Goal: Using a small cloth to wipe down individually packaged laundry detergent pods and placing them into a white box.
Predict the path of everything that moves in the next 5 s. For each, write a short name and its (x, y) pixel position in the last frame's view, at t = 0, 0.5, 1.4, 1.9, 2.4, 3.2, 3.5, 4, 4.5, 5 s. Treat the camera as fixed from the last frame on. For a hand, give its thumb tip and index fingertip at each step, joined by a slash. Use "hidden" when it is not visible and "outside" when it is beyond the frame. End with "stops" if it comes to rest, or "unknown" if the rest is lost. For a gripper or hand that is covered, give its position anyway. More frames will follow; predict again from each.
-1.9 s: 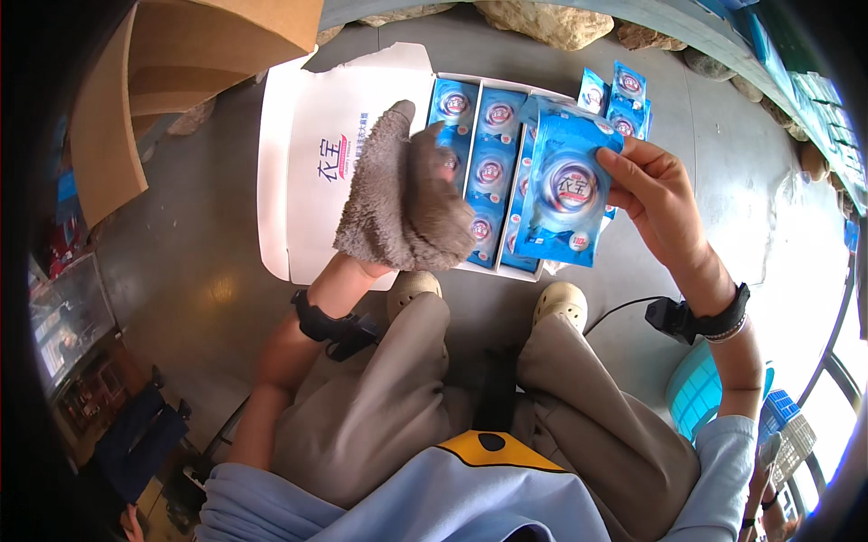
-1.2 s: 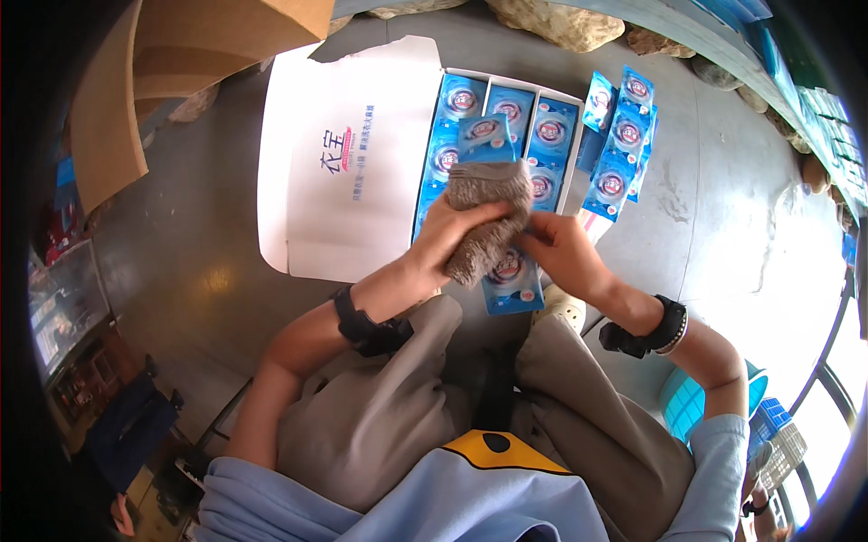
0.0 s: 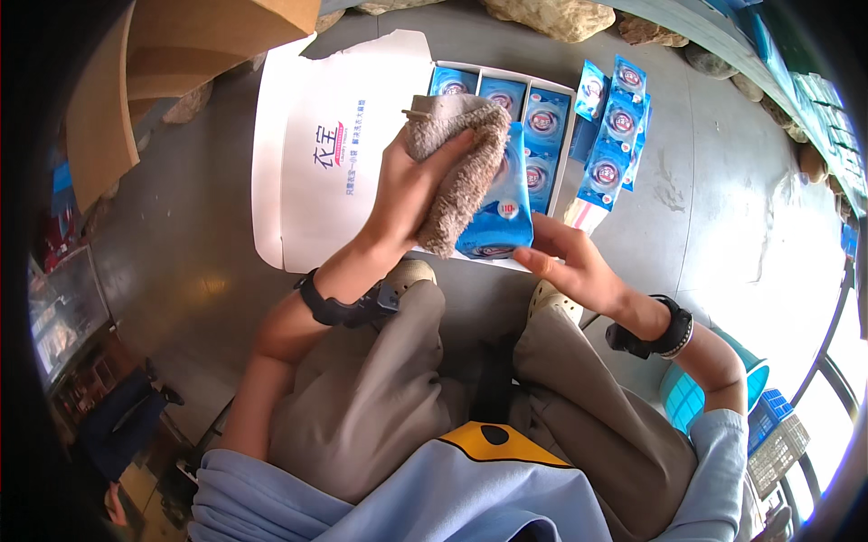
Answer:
gray-brown fuzzy cloth: (461, 165) (453, 159) (475, 176) (469, 168) (465, 182) (421, 187) (440, 195) (473, 212) (431, 201) (431, 207)
strip of blue detergent packets: (499, 210) (499, 215) (503, 239) (509, 231) (517, 232) (552, 209) (546, 204) (522, 197) (541, 200) (511, 196)
left hand: (471, 136)/(476, 122) (453, 130)/(452, 112) (495, 160)/(488, 138) (488, 155)/(487, 134) (485, 174)/(485, 147) (398, 210)/(420, 199) (433, 211)/(458, 199) (485, 203)/(485, 185) (403, 199)/(433, 196) (429, 166)/(471, 165)
right hand: (518, 256)/(508, 241) (522, 226)/(525, 257) (516, 243)/(536, 262) (535, 245)/(545, 268) (538, 236)/(543, 254) (583, 200)/(567, 222) (573, 186)/(555, 210) (537, 191)/(538, 217) (574, 183)/(541, 192) (545, 186)/(526, 187)

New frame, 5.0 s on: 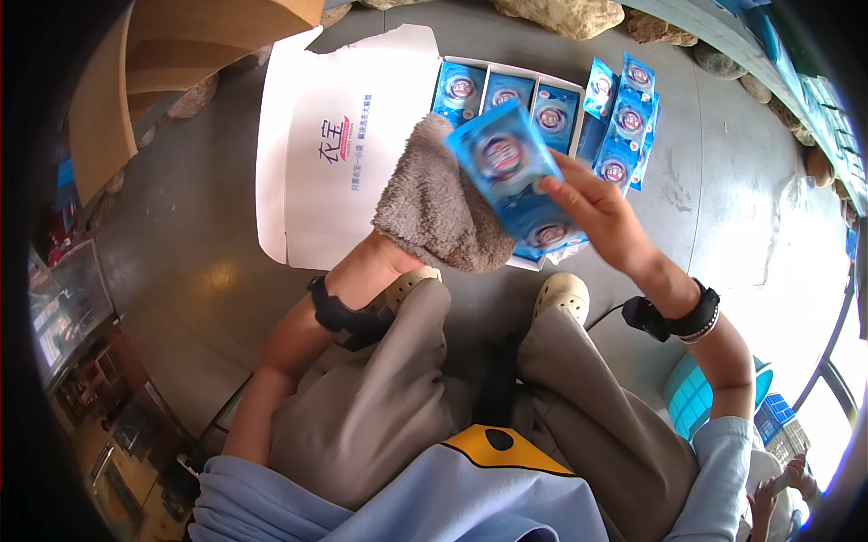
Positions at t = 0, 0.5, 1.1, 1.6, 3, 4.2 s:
gray-brown fuzzy cloth: (437, 203) (453, 176) (470, 176) (407, 162) (477, 170) (435, 182)
strip of blue detergent packets: (518, 192) (536, 169) (511, 172) (538, 155) (515, 217) (520, 198)
left hand: (435, 161)/(478, 160) (465, 155)/(488, 143) (480, 167)/(483, 153) (412, 144)/(432, 139) (506, 173)/(504, 154) (412, 132)/(476, 127)
right hand: (553, 183)/(534, 183) (574, 143)/(545, 146) (528, 172)/(519, 167) (579, 162)/(563, 163) (519, 188)/(516, 184) (564, 209)/(560, 207)

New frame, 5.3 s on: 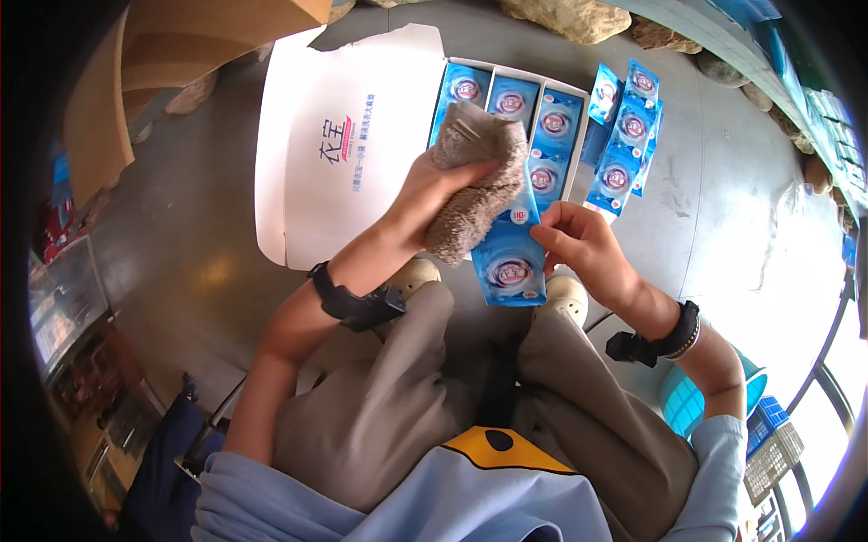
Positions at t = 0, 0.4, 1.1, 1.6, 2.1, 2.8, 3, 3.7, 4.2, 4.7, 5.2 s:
gray-brown fuzzy cloth: (477, 179) (430, 152) (481, 181) (446, 172) (492, 173) (459, 177) (505, 189) (448, 175) (504, 190) (490, 187) (490, 191)
strip of blue detergent packets: (510, 230) (528, 217) (527, 213) (515, 231) (513, 237) (538, 182) (535, 181) (551, 178) (531, 170) (549, 177) (559, 178)
left hand: (493, 165)/(497, 152) (416, 120)/(448, 114) (493, 170)/(498, 159) (476, 135)/(493, 126) (513, 165)/(517, 151) (495, 127)/(532, 141) (529, 192)/(529, 164) (440, 116)/(480, 123) (527, 190)/(528, 170) (503, 176)/(514, 163) (505, 187)/(516, 161)
right hand: (535, 229)/(538, 236) (562, 238)/(567, 240) (548, 226)/(554, 227) (551, 244)/(557, 245) (537, 237)/(545, 241) (567, 192)/(569, 196) (552, 194)/(552, 195) (593, 180)/(586, 183) (555, 181)/(551, 179) (576, 193)/(576, 196) (589, 204)/(588, 206)

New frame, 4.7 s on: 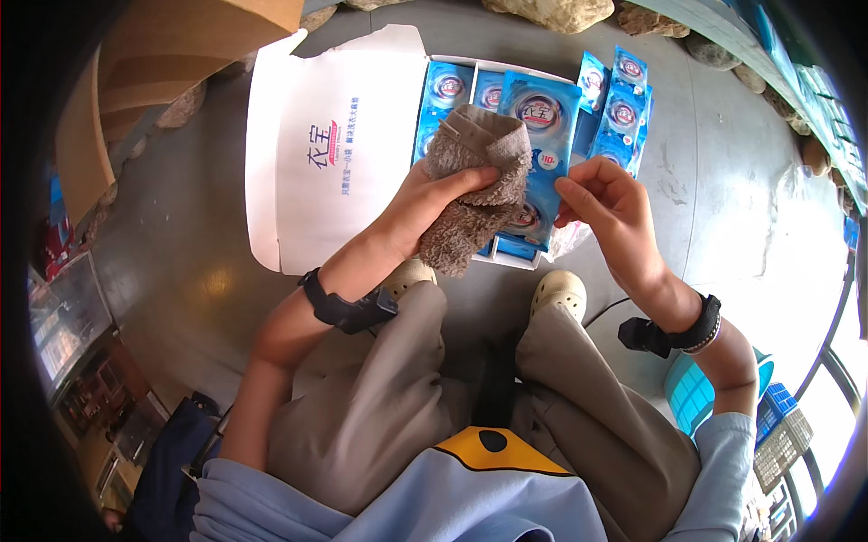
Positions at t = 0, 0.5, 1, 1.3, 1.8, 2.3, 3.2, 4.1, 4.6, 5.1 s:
gray-brown fuzzy cloth: (476, 183) (475, 186) (456, 180) (475, 194) (479, 181) (481, 212) (443, 227) (483, 188) (482, 192) (465, 212)
strip of blue detergent packets: (536, 169) (545, 170) (551, 165) (550, 171) (544, 167) (553, 163) (585, 161) (524, 186) (525, 172) (548, 137)
left hand: (489, 171)/(500, 157) (489, 182)/(501, 155) (431, 123)/(487, 132) (471, 156)/(508, 165) (502, 182)/(503, 154) (508, 214)/(508, 189) (444, 174)/(478, 183) (510, 192)/(511, 182) (511, 206)/(510, 188) (495, 214)/(498, 197)
right hand: (564, 184)/(565, 187) (577, 195)/(577, 197) (599, 175)/(593, 179) (596, 155)/(589, 159) (572, 162)/(564, 173) (603, 140)/(601, 143) (657, 132)/(646, 131) (528, 162)/(527, 164) (548, 129)/(548, 133) (599, 89)/(597, 91)

